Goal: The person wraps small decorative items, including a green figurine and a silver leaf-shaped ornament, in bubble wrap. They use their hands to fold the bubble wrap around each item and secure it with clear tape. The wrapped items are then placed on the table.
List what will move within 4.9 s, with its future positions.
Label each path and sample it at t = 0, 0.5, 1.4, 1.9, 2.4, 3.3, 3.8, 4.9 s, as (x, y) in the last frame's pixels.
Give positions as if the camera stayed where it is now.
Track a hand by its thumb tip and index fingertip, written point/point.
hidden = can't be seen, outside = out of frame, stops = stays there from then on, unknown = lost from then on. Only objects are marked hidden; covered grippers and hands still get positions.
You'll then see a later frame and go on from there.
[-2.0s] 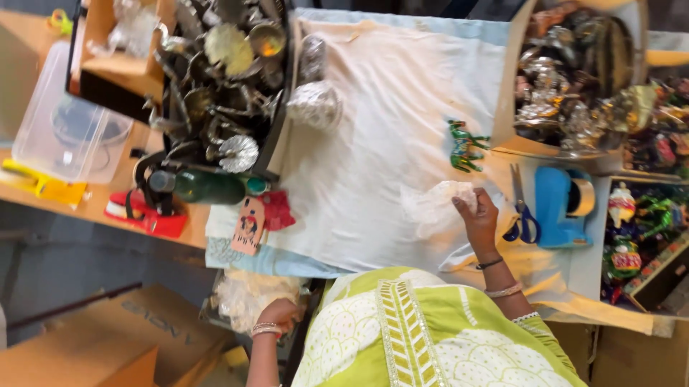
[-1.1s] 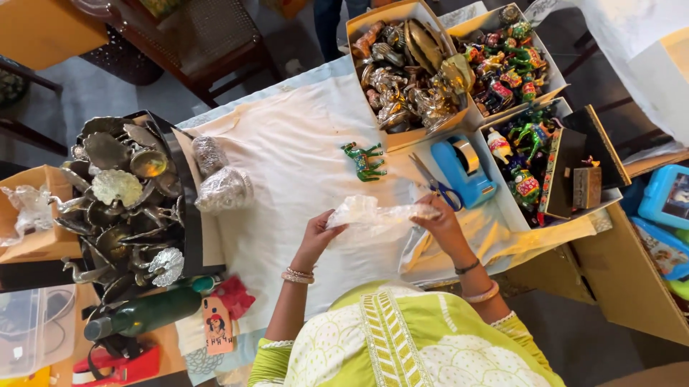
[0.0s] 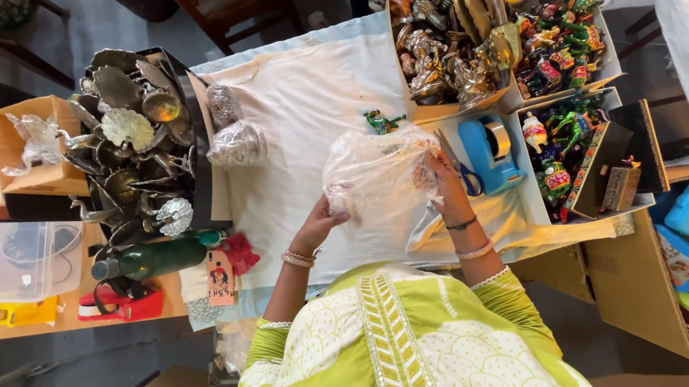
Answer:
clear plastic wrap sheet: (379, 174) (371, 169) (364, 186) (361, 197) (365, 194) (367, 160) (353, 174) (372, 180)
left hand: (345, 213)/(343, 185) (318, 194)/(305, 181) (343, 179)/(343, 184) (374, 205)/(357, 171) (324, 184)/(328, 190) (314, 175)/(299, 155) (333, 152)/(339, 156) (351, 175)/(342, 176)
right hand: (431, 154)/(426, 146) (428, 153)/(433, 143) (385, 184)/(386, 175) (376, 198)/(375, 194) (408, 184)/(404, 175) (423, 123)/(423, 130) (380, 171)/(379, 144) (387, 167)/(392, 159)

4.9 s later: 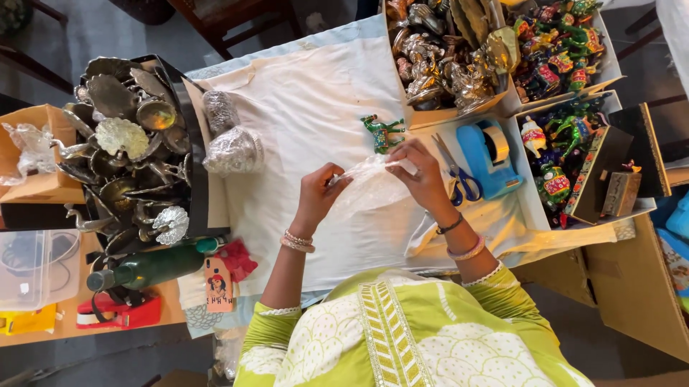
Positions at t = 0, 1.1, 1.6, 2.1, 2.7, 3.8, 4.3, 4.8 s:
clear plastic wrap sheet: (371, 183) (381, 191) (369, 188) (369, 202) (372, 200) (352, 172) (354, 179) (351, 192)
left hand: (350, 178)/(341, 179) (357, 192)/(350, 173) (338, 177)/(351, 185) (331, 181)/(310, 154) (336, 178)/(331, 180) (284, 166)/(264, 158) (331, 218)/(336, 203) (311, 237)/(317, 223)
right hand: (386, 169)/(391, 161) (389, 157)/(388, 152) (391, 157)/(389, 151) (390, 181)/(382, 177) (402, 166)/(403, 165) (401, 135)/(403, 129) (396, 198)/(398, 180) (411, 208)/(412, 199)

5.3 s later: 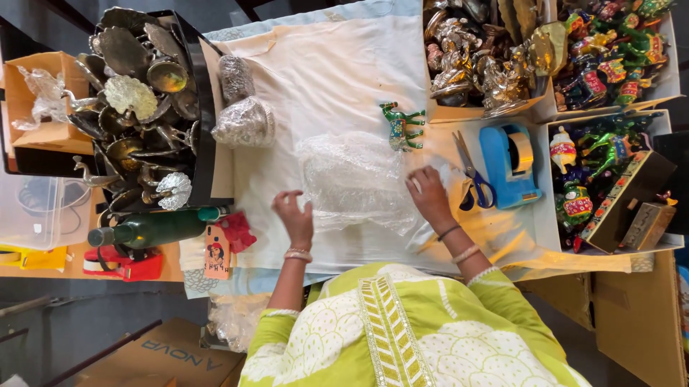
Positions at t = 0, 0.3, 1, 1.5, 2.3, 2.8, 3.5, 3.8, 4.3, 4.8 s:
green animal figurine: (401, 125) (401, 125) (405, 109) (427, 143) (619, 143) (607, 135) stops
left hand: (309, 204)/(302, 193) (346, 203)/(334, 176) (340, 213)/(330, 184) (341, 211)/(331, 183) (340, 211)/(330, 183) (332, 208)/(325, 185) (307, 237)/(302, 225) (300, 258)/(298, 252) (268, 248)/(267, 248) (153, 140)/(155, 140)
right hand: (407, 184)/(411, 180) (380, 178)/(379, 153) (403, 134)/(415, 108) (426, 161)/(440, 144) (587, 147)/(620, 142) (596, 160)/(617, 161) (381, 187)/(377, 176) (369, 183)/(362, 171) (377, 191)/(373, 178) (374, 194)/(369, 183)

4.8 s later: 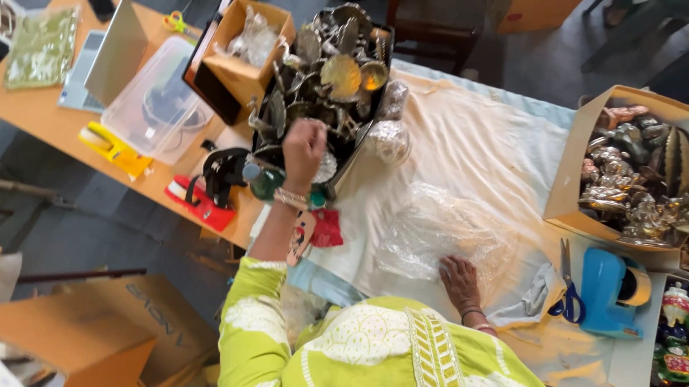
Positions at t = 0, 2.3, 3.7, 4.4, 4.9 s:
clear plastic wrap sheet: (441, 239) (441, 239) (441, 239) (499, 299) (490, 286)
silver leaf-shaped ornament: hidden (296, 40) (434, 247) (440, 247) (451, 248)
small white cloth rag: (527, 299) (527, 299) (527, 299) (513, 312) (492, 301)
left hand: (321, 128)/(321, 129) (281, 35)/(276, 25) (439, 250)/(446, 238) (432, 238)/(439, 226) (446, 241)/(456, 229)
right hand: (442, 269)/(442, 257) (443, 277)/(447, 269) (452, 279)/(453, 278) (534, 296)/(532, 289) (488, 276)/(492, 276)

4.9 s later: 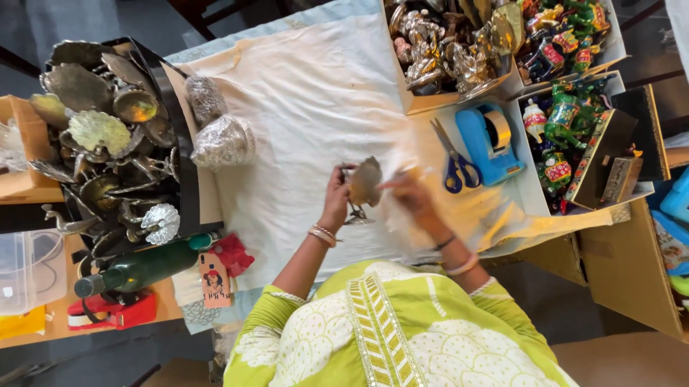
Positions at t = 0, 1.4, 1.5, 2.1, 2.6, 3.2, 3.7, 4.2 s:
clear plastic wrap sheet: (407, 199) (375, 163) (361, 168) (383, 184) (400, 198) (330, 190) (314, 199) (345, 180)
silver leaf-shaped ornament: (362, 187) (332, 174) (331, 170) (342, 176) (364, 231) (307, 228) (326, 247) (312, 249)
small white cloth rag: (409, 215) (384, 182) (361, 191) (387, 207) (432, 209) (456, 184) (465, 192) (465, 192)
left hand: (354, 184)/(354, 168) (317, 169)/(316, 172) (323, 168)/(320, 171) (339, 179)/(333, 177) (374, 214)/(376, 197) (304, 209)/(307, 202) (322, 228)/(317, 225) (308, 228)/(307, 230)
right hand: (399, 192)/(401, 191) (387, 183)/(386, 176) (365, 190)/(366, 171) (391, 192)/(397, 175) (427, 194)/(429, 187) (443, 183)/(453, 164) (362, 192)/(355, 182) (398, 189)/(396, 177)

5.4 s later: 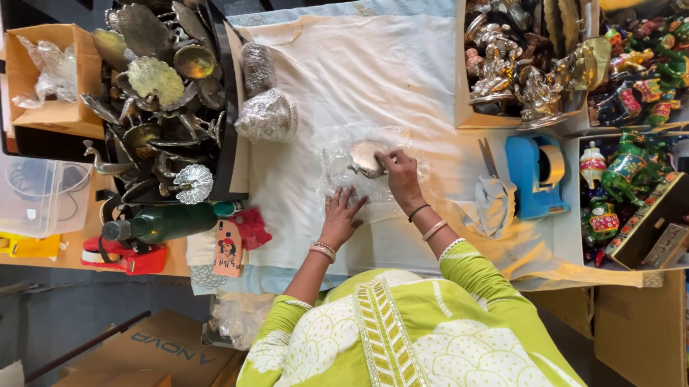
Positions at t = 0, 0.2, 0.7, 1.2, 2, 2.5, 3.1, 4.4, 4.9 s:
clear plastic wrap sheet: (368, 170) (368, 170) (368, 170) (367, 177) (379, 161) (378, 160) (382, 164) (381, 174) (384, 179)
silver leaf-shaped ornament: (369, 158) (370, 161) (370, 174) (368, 181) (375, 175) (375, 180) stops
left hand: (361, 223)/(367, 196) (361, 222)/(365, 196) (348, 215)/(348, 196) (333, 212)/(326, 203) (363, 185)/(369, 164) (369, 182)/(379, 162) (367, 179)/(363, 161) (380, 186)/(373, 170) (360, 177)/(364, 164)
right hand: (391, 165)/(377, 152) (390, 171)/(377, 158) (389, 193)/(373, 180) (379, 200)/(373, 188) (383, 195)/(385, 188) (383, 194)/(385, 177) (385, 196)/(385, 170) (384, 180)/(381, 173) (369, 205)/(368, 184)

